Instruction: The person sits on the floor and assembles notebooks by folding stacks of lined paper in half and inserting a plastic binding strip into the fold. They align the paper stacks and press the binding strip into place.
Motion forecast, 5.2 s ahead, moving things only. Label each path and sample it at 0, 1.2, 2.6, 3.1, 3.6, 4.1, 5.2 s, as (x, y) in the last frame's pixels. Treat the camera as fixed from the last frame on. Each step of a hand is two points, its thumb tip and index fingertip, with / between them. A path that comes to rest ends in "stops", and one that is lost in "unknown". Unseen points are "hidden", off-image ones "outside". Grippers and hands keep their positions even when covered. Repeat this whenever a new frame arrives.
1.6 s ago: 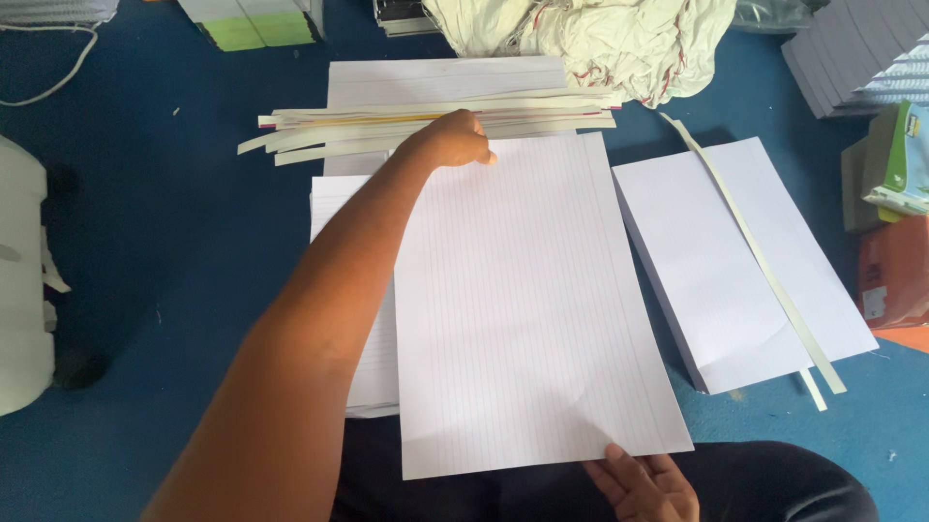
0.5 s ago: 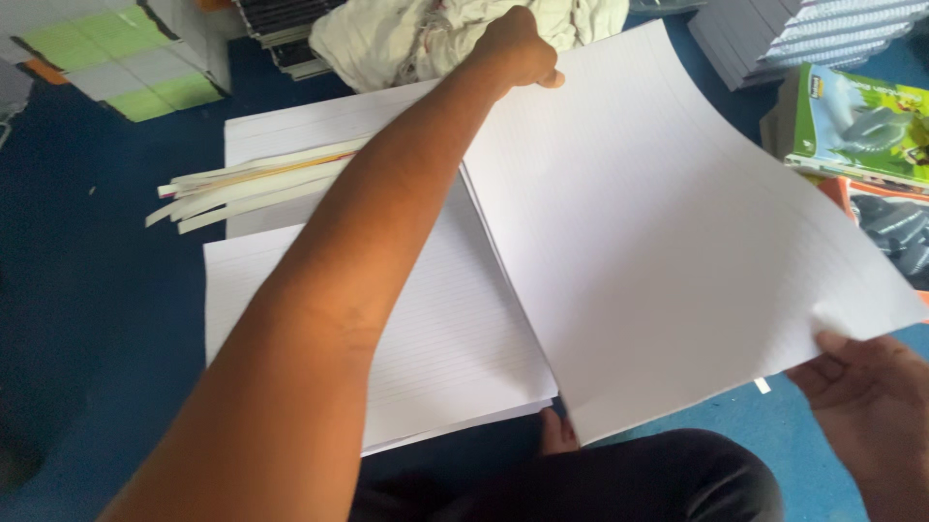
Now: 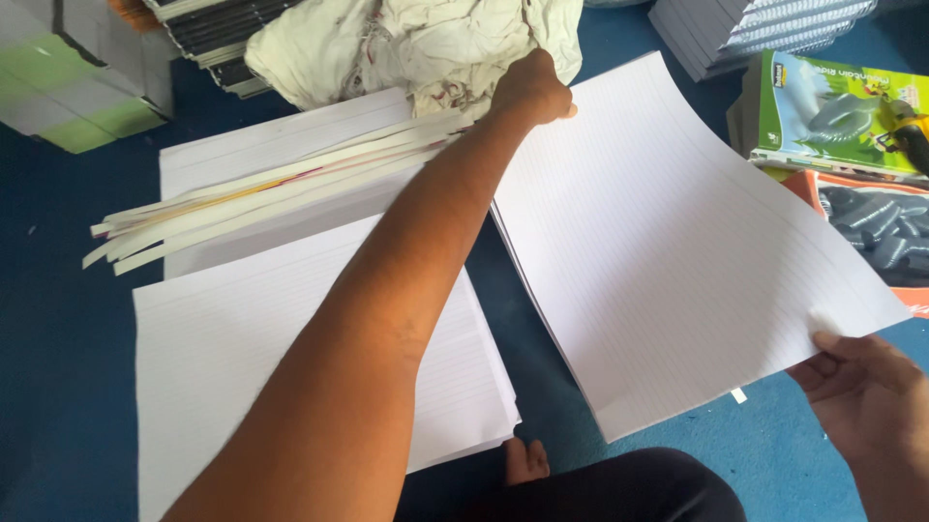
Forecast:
sheaf of lined paper: (671, 246) (632, 283) (625, 282) (625, 284) (621, 270) (626, 265) (627, 263)
left hand: (568, 108)/(540, 74) (560, 167)/(543, 157) (543, 169)/(536, 168) (556, 158)/(542, 167) (566, 172)/(511, 164) (566, 276)/(529, 292) (583, 287)/(535, 306)
right hand: (839, 334)/(812, 318) (772, 354)/(757, 352) (747, 349)/(752, 383) (764, 337)/(743, 372) (766, 338)/(781, 364) (700, 226)/(722, 238) (698, 185)/(721, 219)

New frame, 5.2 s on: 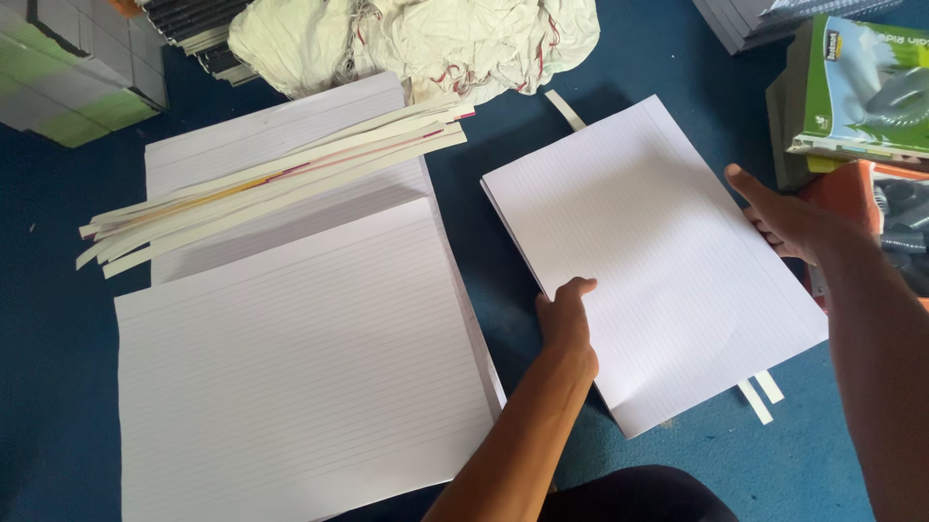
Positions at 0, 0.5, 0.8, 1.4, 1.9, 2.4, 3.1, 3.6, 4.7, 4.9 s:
left hand: (596, 285)/(545, 302) (601, 281)/(558, 289) (605, 284)/(556, 292) (604, 312)/(581, 313) (582, 279)/(548, 289) (585, 269)/(554, 282) (569, 206)/(553, 222) (445, 222)/(445, 213) (465, 228)/(462, 217) (461, 215)/(459, 202)
right hand: (730, 171)/(754, 207) (706, 200)/(759, 213) (710, 199)/(761, 214) (741, 210)/(810, 187) (738, 191)/(768, 209) (716, 177)/(753, 194) (686, 160)/(725, 150) (508, 135)/(526, 128) (473, 141)/(474, 140) (481, 158)/(480, 160)

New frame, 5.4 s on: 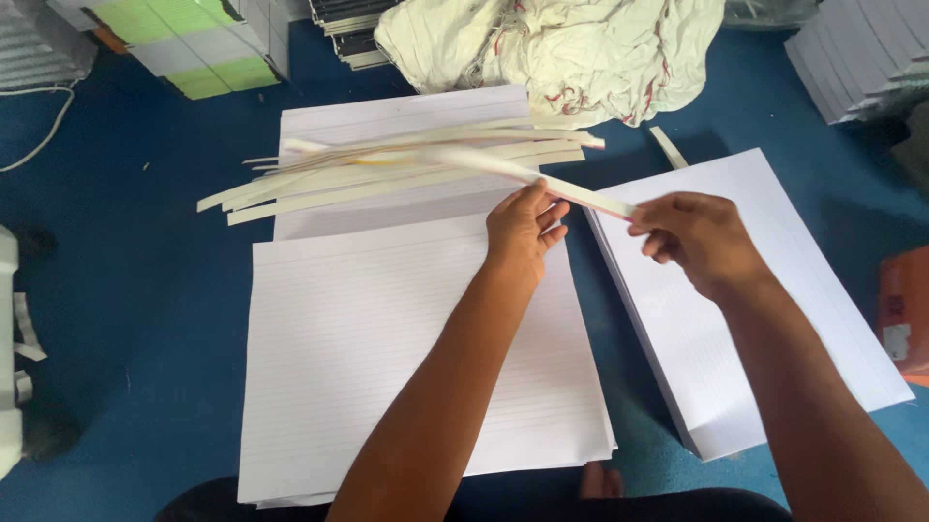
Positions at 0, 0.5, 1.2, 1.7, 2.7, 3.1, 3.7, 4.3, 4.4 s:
white strip with yellow and red edge: (457, 157) (586, 142) (692, 153) (733, 251) (737, 271) (743, 278) (752, 287) stops
left hand: (541, 180)/(545, 185) (646, 177)/(650, 186) (641, 135)/(634, 111) (621, 187)/(607, 170) (587, 239)/(584, 220) (543, 270)/(541, 247) (517, 310)/(520, 295) (520, 302)/(524, 293) (521, 302)/(525, 292)
right hand: (645, 214)/(640, 219) (696, 258)/(677, 249) (791, 309)/(764, 333) (834, 381)/(812, 391) (838, 402)/(839, 414) (844, 409)/(846, 421) (863, 392)/(880, 392) (602, 327)/(618, 303) (581, 331)/(599, 306)

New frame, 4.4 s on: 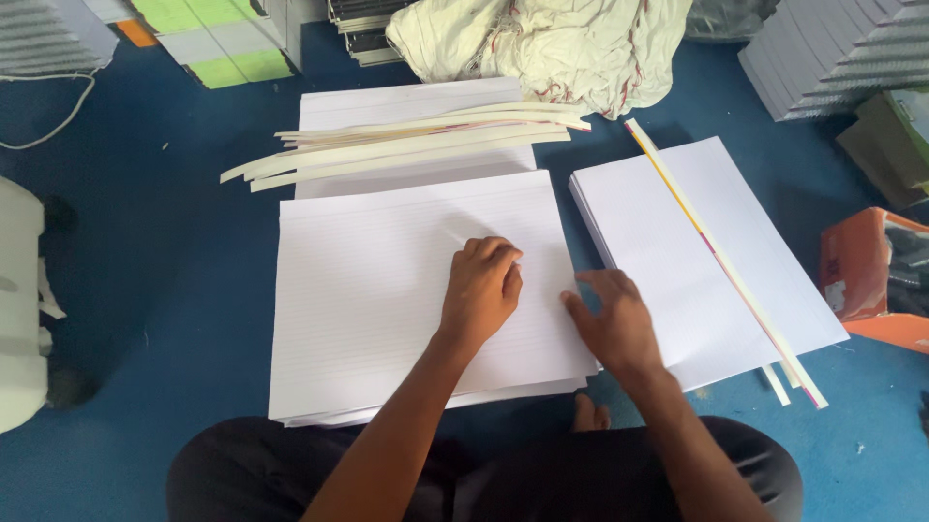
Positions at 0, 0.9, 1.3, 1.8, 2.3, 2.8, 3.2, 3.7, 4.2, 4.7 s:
left hand: (515, 268)/(519, 259) (526, 258)/(528, 248) (533, 258)/(528, 259) (576, 329)/(558, 310) (573, 353)/(563, 302) (574, 354)/(563, 309) (576, 356)/(560, 316) (580, 356)/(563, 318) (580, 345)/(562, 323) (569, 323)/(560, 322)
right hand: (568, 295)/(584, 275) (575, 283)/(592, 269) (571, 274)/(588, 261) (573, 267)/(588, 253) (572, 264)/(589, 258) (567, 273)/(580, 264) (570, 274)/(581, 264) (591, 258)/(585, 277) (603, 255)/(589, 259) (611, 256)/(594, 259)

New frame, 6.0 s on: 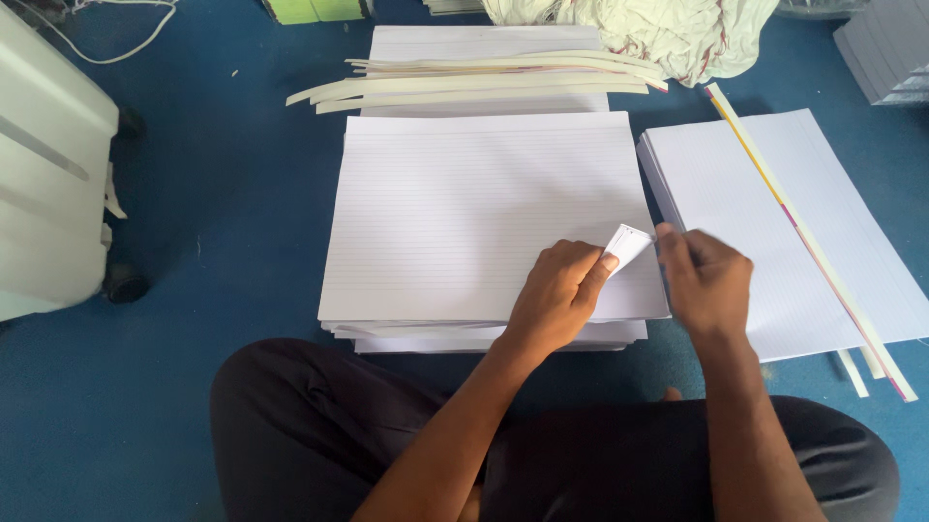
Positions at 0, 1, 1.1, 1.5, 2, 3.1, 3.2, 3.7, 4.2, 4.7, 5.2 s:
left hand: (614, 257)/(609, 270) (606, 273)/(618, 256) (606, 274)/(618, 255) (621, 234)/(615, 225) (615, 212)/(626, 203) (617, 215)/(632, 207) (618, 214)/(632, 206) (619, 214)/(632, 207) (622, 210)/(634, 203) (612, 175)/(618, 173) (554, 154)/(575, 166)
right hand: (667, 231)/(663, 264) (648, 287)/(656, 325) (647, 288)/(655, 324) (640, 270)/(643, 308) (649, 278)/(651, 311) (650, 289)/(669, 265) (649, 287)/(669, 261) (652, 290)/(673, 267) (657, 291)/(662, 332) (611, 276)/(639, 284) (611, 317)/(641, 330)

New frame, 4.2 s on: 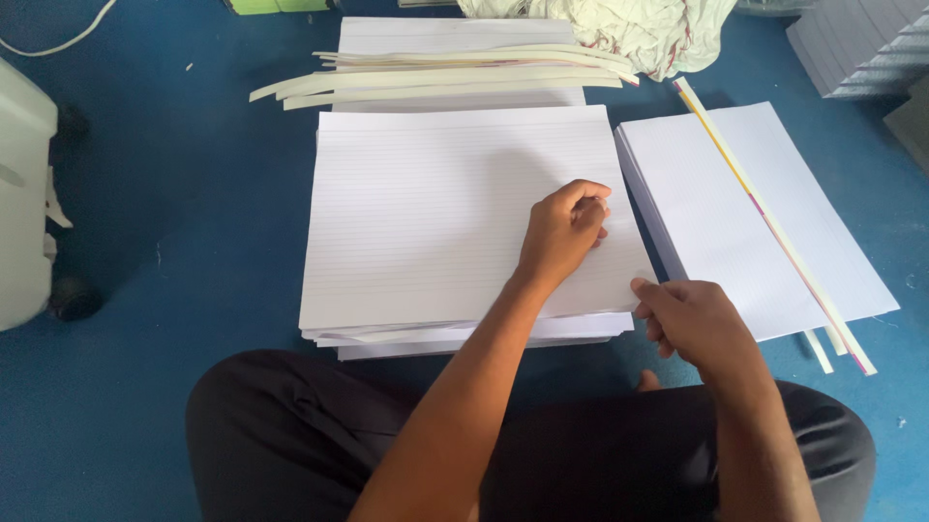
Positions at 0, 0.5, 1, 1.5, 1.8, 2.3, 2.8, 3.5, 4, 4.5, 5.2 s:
left hand: (601, 203)/(612, 196) (589, 168)/(593, 166) (533, 149)/(551, 160) (512, 129)/(530, 135) (543, 135)/(552, 135) (562, 147)/(540, 139) (552, 167)/(547, 132) (570, 152)/(559, 140) (563, 147)/(567, 134) (574, 157)/(565, 140) (584, 158)/(565, 137)
right hand: (638, 282)/(643, 321) (593, 269)/(620, 276) (594, 309)/(623, 320) (602, 319)/(628, 326) stops

